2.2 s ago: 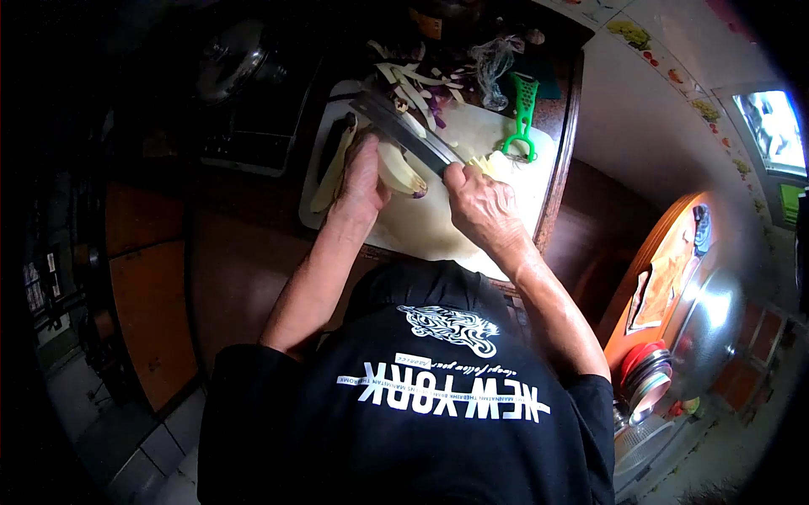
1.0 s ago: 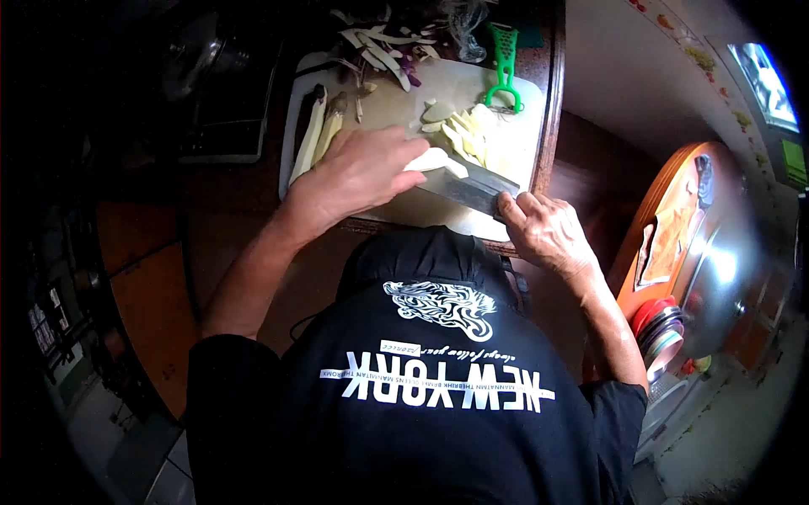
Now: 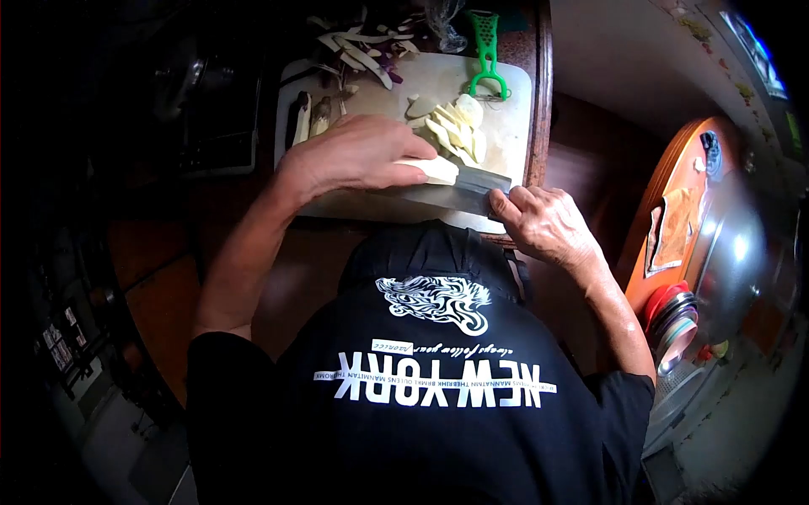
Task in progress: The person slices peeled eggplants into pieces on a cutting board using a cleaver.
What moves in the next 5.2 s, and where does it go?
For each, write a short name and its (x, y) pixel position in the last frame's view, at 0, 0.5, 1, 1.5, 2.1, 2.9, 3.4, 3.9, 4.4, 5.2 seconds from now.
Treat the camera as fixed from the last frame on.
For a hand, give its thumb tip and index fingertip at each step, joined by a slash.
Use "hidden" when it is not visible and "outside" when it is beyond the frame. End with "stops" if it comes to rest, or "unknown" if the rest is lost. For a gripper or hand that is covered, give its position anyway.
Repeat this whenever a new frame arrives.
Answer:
steel cleaver: (458, 192) (446, 189) (450, 179) (418, 199) (450, 158) (385, 174) (380, 167) (438, 155) (495, 167) (497, 167)
curved peeled eggplant: (423, 169) (375, 133) (345, 159) (333, 161) (352, 178) (340, 187) (338, 189) (330, 206) (389, 176) (402, 179)
left hand: (416, 176)/(424, 156) (398, 104)/(406, 106) (332, 122)/(377, 126) (318, 144)/(350, 137) (336, 163)/(342, 156) (338, 200)/(325, 189) (338, 200)/(327, 186) (302, 213)/(308, 191) (374, 162)/(343, 138) (394, 152)/(392, 120)
right hand: (512, 213)/(501, 191) (518, 223)/(510, 204) (494, 222)/(491, 195) (478, 242)/(473, 220) (486, 218)/(490, 201) (443, 226)/(439, 208) (436, 212)/(436, 205) (476, 224)/(478, 208) (513, 241)/(516, 222) (514, 244)/(516, 225)

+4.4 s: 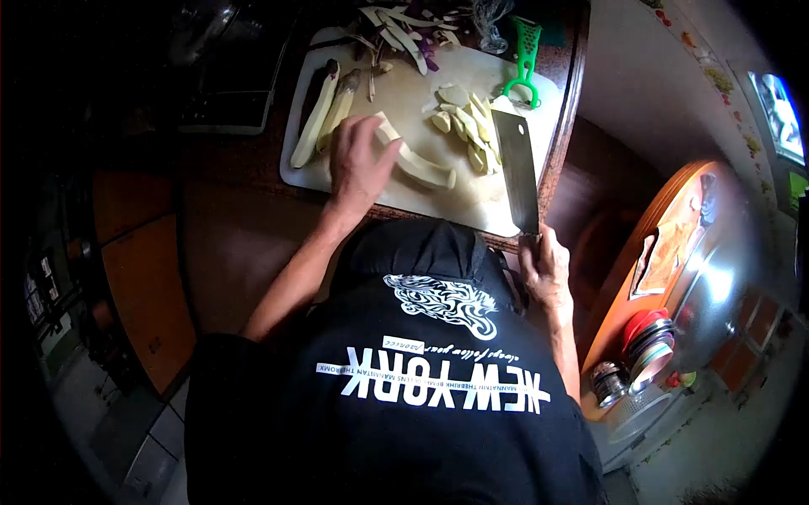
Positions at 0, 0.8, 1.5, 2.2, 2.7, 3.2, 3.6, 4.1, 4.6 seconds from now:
steel cleaver: (517, 170) (520, 171) (459, 147) (426, 143) (464, 136) (455, 153) (466, 156) (452, 163) (450, 151)
curved peeled eggplant: (412, 160) (425, 166) (420, 146) (420, 156) (412, 164) (411, 168) (421, 171) (424, 173) (433, 169)
left hand: (400, 143)/(374, 113) (422, 137)/(426, 105) (424, 171)/(406, 150) (412, 184)/(403, 173) (416, 165)/(412, 159) (408, 167)/(410, 158) (419, 165)/(426, 157) (422, 168)/(424, 159) (431, 169)/(412, 159)
right hand: (523, 244)/(529, 227) (524, 247)/(530, 229) (483, 226)/(491, 204) (457, 208)/(463, 205) (490, 211)/(500, 204) (485, 224)/(493, 218) (487, 223)/(497, 218) (477, 229)/(491, 227) (478, 213)/(490, 210)

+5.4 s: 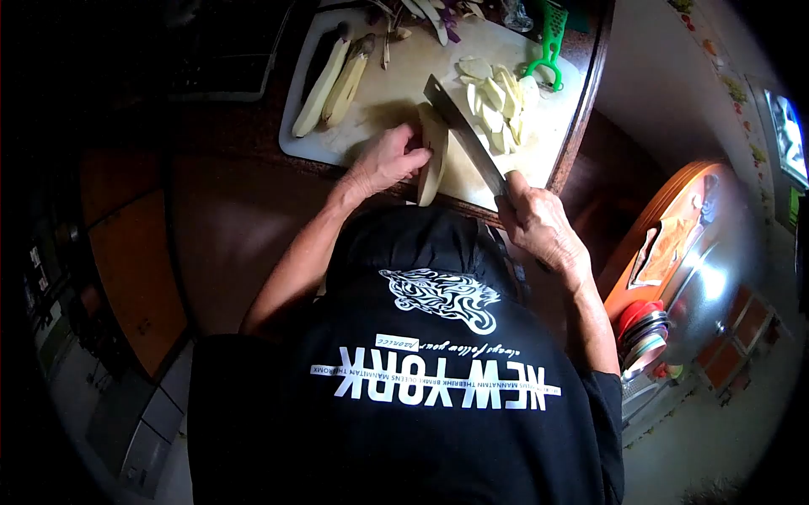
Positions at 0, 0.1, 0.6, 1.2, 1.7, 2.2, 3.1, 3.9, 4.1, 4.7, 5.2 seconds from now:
steel cleaver: (465, 134) (466, 133) (486, 124) (459, 124) (483, 123) (456, 129) (438, 121) (466, 120) (460, 124) (465, 123) (468, 111)
curved peeled eggplant: (434, 153) (434, 152) (450, 151) (446, 153) (444, 143) (447, 146) (444, 152) (452, 151) (446, 145) stops
left hand: (427, 153)/(421, 147) (429, 152)/(422, 149) (445, 149)/(440, 150) (440, 152)/(430, 153) (435, 135)/(432, 139) (435, 135)/(433, 131) (429, 138)/(419, 135) (439, 139)/(428, 131) (431, 145)/(421, 144) (436, 139)/(424, 126) (436, 141)/(421, 131)
right hand: (504, 203)/(515, 194) (504, 201)/(515, 193) (517, 197)/(528, 195) (495, 191)/(500, 184) (512, 197)/(523, 192) (486, 204)/(497, 200) (482, 183)/(487, 180) (494, 195)/(506, 193) (489, 197)/(500, 194) (496, 194)/(509, 193) (495, 185)/(505, 183)

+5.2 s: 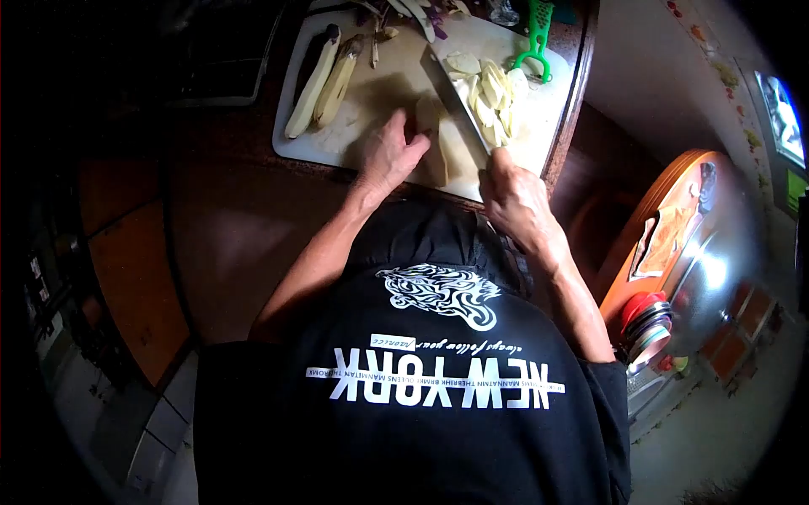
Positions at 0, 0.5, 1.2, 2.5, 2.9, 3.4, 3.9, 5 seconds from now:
steel cleaver: (456, 104) (429, 111) (420, 117) (454, 117) (433, 124) (446, 133) (442, 124) (442, 119)
left hand: (426, 136)/(412, 128) (421, 137)/(406, 130) (412, 140)/(401, 138) (420, 142)/(407, 132) (417, 140)/(405, 133) (423, 140)/(415, 134) (426, 151)/(402, 143) (425, 146)/(412, 146)
right hand: (487, 176)/(496, 174) (469, 171)/(478, 169) (469, 178)/(475, 177) (488, 185)/(499, 184) (473, 186)/(483, 183) (494, 198)/(503, 194) (483, 182)/(490, 178) (480, 182)/(490, 180)

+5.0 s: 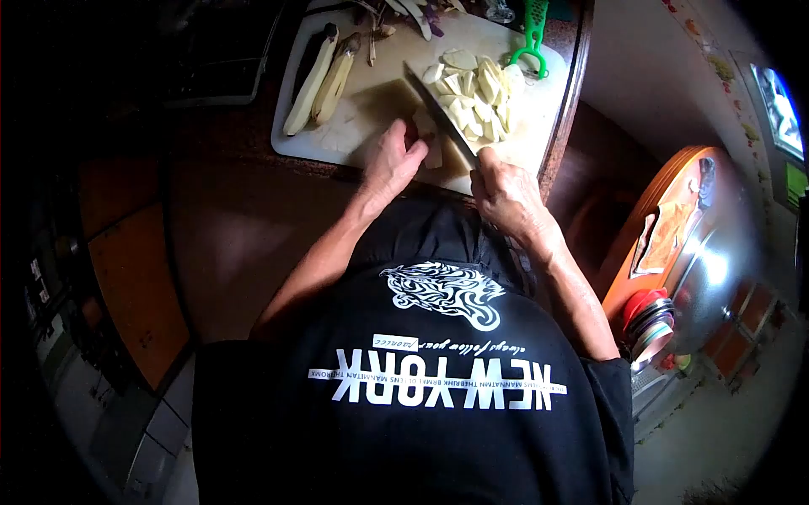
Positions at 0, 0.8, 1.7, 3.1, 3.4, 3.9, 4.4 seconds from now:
steel cleaver: (440, 114) (432, 110) (419, 111) (422, 114) (439, 123) (417, 119) (437, 118)
right hand: (479, 176)/(489, 174) (472, 171)/(482, 167) (463, 170)/(473, 167) (466, 172)/(477, 169) (486, 187)/(497, 182) (467, 179)/(473, 173) (486, 187)/(495, 183)

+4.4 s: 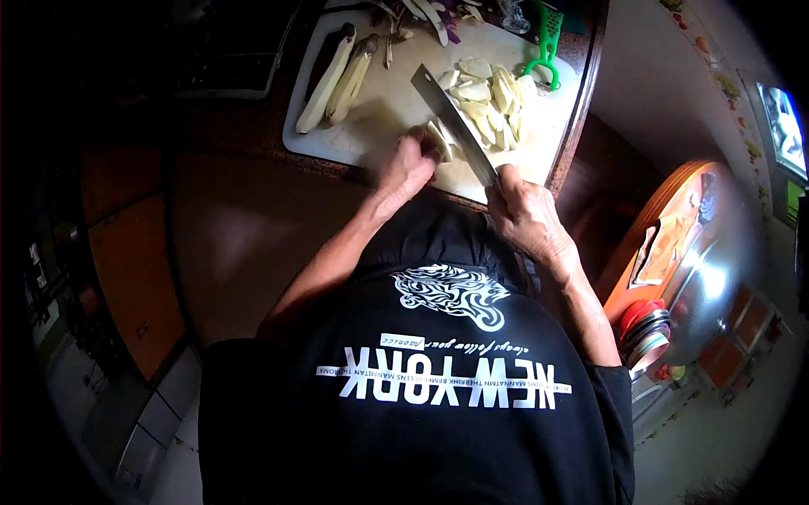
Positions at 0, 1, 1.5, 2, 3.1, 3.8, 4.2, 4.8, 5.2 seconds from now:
steel cleaver: (453, 124) (441, 133) (443, 138) (438, 126) (436, 133) (441, 122) (442, 125) (437, 116) (431, 124)
left hand: (439, 149)/(435, 145) (424, 153)/(413, 157) (427, 153)/(415, 164) (423, 161)/(408, 163) (429, 154)/(430, 149) (417, 158)/(410, 168) (422, 154)/(418, 165) (411, 155)/(404, 166) (415, 153)/(411, 161)
right hand: (496, 194)/(505, 190) (473, 196)/(485, 192) (481, 199)/(495, 199) (475, 187)/(486, 188) (480, 196)/(492, 194) (477, 182)/(487, 177) (478, 192)/(492, 193) (475, 182)/(484, 178) (471, 187)/(484, 186)

